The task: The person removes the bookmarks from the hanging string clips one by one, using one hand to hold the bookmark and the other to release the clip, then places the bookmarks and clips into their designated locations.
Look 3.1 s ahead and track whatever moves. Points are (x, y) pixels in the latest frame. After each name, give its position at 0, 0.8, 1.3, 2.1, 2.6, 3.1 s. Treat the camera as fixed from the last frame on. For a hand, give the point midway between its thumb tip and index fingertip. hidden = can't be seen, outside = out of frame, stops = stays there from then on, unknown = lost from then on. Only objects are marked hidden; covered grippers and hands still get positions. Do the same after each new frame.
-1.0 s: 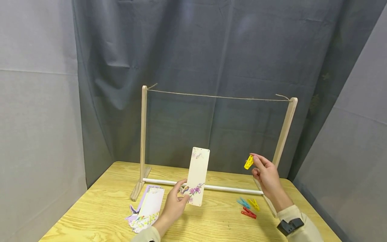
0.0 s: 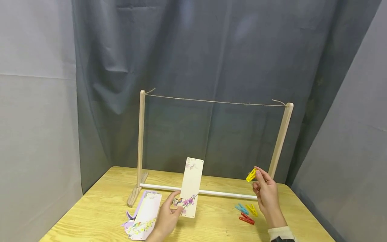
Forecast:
cream bookmark with bird and flowers: (191, 188) (184, 188) (180, 189) (179, 190) (176, 190) (174, 191)
yellow plastic clothespin: (252, 175) (247, 177) (246, 181) stops
left hand: (188, 196) (182, 197) (178, 198) (176, 200) (173, 200) (171, 200)
right hand: (260, 168) (253, 169) (251, 172) (254, 174) (253, 174) (252, 176)

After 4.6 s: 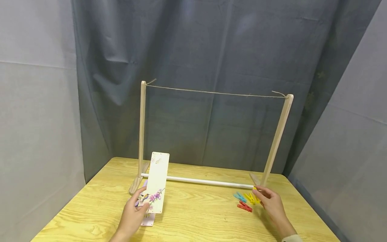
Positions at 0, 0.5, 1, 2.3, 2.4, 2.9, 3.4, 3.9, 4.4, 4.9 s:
cream bookmark with bird and flowers: (157, 183) (157, 186) (153, 195) (152, 203) stops
yellow plastic clothespin: (256, 196) (258, 200) (259, 202) (258, 210) stops
left hand: (155, 193) (154, 195) (150, 202) (151, 209) (150, 209) (151, 209) (151, 208) (150, 206) stops
right hand: (258, 185) (259, 189) (260, 191) (257, 199) stops

